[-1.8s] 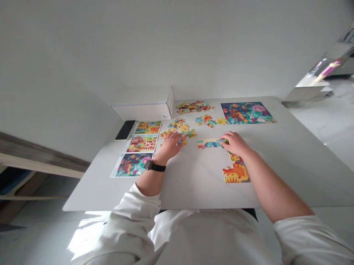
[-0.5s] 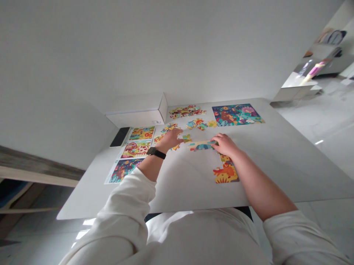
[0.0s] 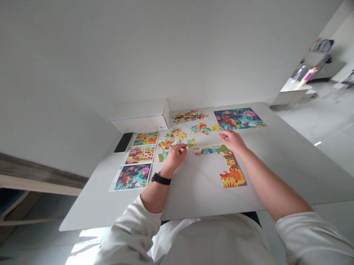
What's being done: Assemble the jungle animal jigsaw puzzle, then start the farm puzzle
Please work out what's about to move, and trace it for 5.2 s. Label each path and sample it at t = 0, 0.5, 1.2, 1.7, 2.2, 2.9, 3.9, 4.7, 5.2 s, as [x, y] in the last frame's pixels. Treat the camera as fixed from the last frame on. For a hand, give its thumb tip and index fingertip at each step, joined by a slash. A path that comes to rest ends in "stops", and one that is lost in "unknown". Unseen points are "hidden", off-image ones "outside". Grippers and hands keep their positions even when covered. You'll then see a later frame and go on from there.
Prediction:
teal corner puzzle piece with red and orange plant: [206, 131] [206, 131] [206, 134] [206, 135] [176, 143] [149, 137] [154, 138] [181, 156] [179, 179]
teal and green puzzle piece: [163, 157] [163, 157] [163, 157] [163, 157] [163, 157] [163, 157] [166, 165] [209, 150] [209, 154]
left hand: [184, 150]/[187, 147] [181, 149]/[184, 146] [180, 148]/[184, 143] [190, 153]/[194, 149] [178, 145]/[177, 142] [153, 137]/[147, 132] [158, 141]/[152, 133] [183, 153]/[180, 151] [181, 176]/[178, 174]
right hand: [220, 137]/[217, 136] [209, 136]/[205, 134] [207, 137]/[205, 131] [207, 133]/[204, 129] [179, 143]/[179, 139] [181, 153]/[176, 151] [177, 163]/[174, 160] [213, 148]/[217, 143] [212, 152]/[215, 146]

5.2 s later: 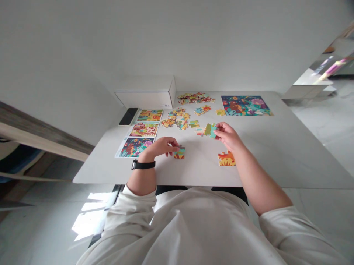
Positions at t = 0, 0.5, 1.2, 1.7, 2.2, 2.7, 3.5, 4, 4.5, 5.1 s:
teal and green puzzle piece: [210, 131] [206, 133] [195, 145] [192, 141] [188, 152] [187, 153] [187, 154] [188, 157] stops
left hand: [181, 151]/[178, 150] [178, 146]/[176, 148] [191, 144]/[188, 147] [187, 139]/[184, 143] [181, 145]/[179, 146] [181, 150]/[179, 150] [181, 152]/[179, 152] [186, 155]/[185, 152] [184, 156]/[185, 153] [168, 128]/[161, 121]
right hand: [213, 131]/[217, 128] [209, 133]/[211, 129] [196, 141]/[196, 134] [195, 148]/[192, 140] [192, 156]/[188, 152] [191, 158]/[187, 154] [194, 154]/[188, 151] [217, 128]/[214, 128] [214, 133]/[209, 134] [212, 134]/[208, 135]

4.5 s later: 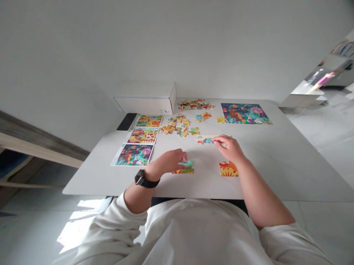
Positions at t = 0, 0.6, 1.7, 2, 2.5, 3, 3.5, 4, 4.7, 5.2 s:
cream puzzle piece with green tree: hidden hidden [165, 129] [166, 130] [163, 130] [179, 133] [175, 131] [180, 136] [178, 142] [177, 144]
left hand: [184, 165]/[185, 162] [168, 134]/[161, 127] [163, 135]/[163, 130] [164, 135]/[163, 133] [162, 135]/[162, 127] [177, 138]/[176, 134] [173, 134]/[174, 129] [178, 138]/[180, 135] [178, 141]/[179, 136] [177, 140]/[177, 132]
right hand: [215, 142]/[211, 143] [213, 143]/[209, 144] [210, 146]/[206, 147] [210, 147]/[205, 147] [210, 146]/[206, 147] [210, 147]/[206, 147] [203, 138]/[197, 137] [204, 131]/[195, 126] [201, 129]/[197, 124] [199, 131]/[195, 123]

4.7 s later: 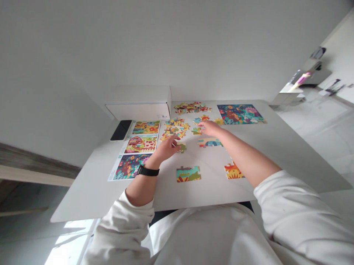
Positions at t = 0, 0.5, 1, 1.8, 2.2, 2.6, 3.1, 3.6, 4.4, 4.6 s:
green, teal and yellow puzzle piece: [196, 131] [197, 130] [221, 141] [216, 150] [211, 151] [207, 171] stops
left hand: [179, 146]/[180, 141] [179, 145]/[178, 137] [188, 138]/[187, 132] [206, 152]/[205, 144] [204, 152]/[203, 144] [198, 166]/[192, 165] [195, 172]/[191, 168] [196, 172]/[191, 167] [187, 145]/[187, 147] [188, 142]/[188, 142]
right hand: [201, 131]/[196, 127] [199, 134]/[194, 126] [218, 136]/[216, 128] [214, 148]/[211, 141] [211, 156]/[206, 150] [210, 174]/[202, 167] [209, 177]/[203, 170] [209, 177]/[203, 171] [221, 142]/[217, 141] [231, 135]/[229, 134]

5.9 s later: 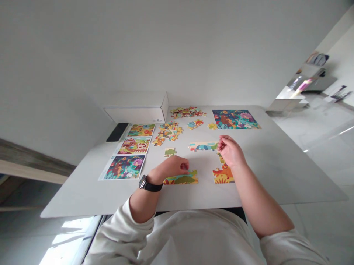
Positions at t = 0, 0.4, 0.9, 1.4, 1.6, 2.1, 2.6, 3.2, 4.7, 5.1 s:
yellow puzzle piece: [213, 126] [213, 126] [213, 126] [213, 126] [213, 126] [212, 127] [212, 129] [199, 156] [203, 174] [202, 175]
left hand: [187, 172]/[186, 172] [171, 147]/[172, 147] [162, 143]/[163, 140] [162, 143]/[164, 137] [161, 144]/[165, 137] [161, 145]/[165, 136] [164, 144]/[167, 136] [197, 153]/[191, 156] [195, 171]/[192, 172] [196, 174]/[193, 174]
right hand: [221, 139]/[221, 138] [219, 140]/[219, 139] [209, 145]/[208, 142] [218, 127]/[214, 124] [212, 130]/[210, 123] [216, 132]/[210, 123] [215, 130]/[217, 131] [202, 154]/[205, 156] [208, 179]/[202, 176] [206, 181]/[202, 178]

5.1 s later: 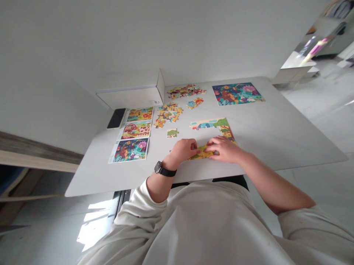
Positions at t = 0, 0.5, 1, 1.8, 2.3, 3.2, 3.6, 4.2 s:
green, teal and yellow puzzle piece: [195, 155] [200, 155] [200, 154] [200, 152] [198, 146] stops
left hand: [199, 151]/[196, 151] [204, 151]/[200, 151] [205, 151]/[201, 150] [203, 149]/[199, 148] [178, 131]/[178, 130] [175, 128]/[176, 126] [176, 129]/[176, 125] [167, 117]/[167, 113]
right hand: [209, 157]/[205, 154] [213, 157]/[207, 148] [221, 154]/[217, 152] [223, 152]/[217, 144] [222, 136]/[217, 130] [209, 126]/[205, 121] stops

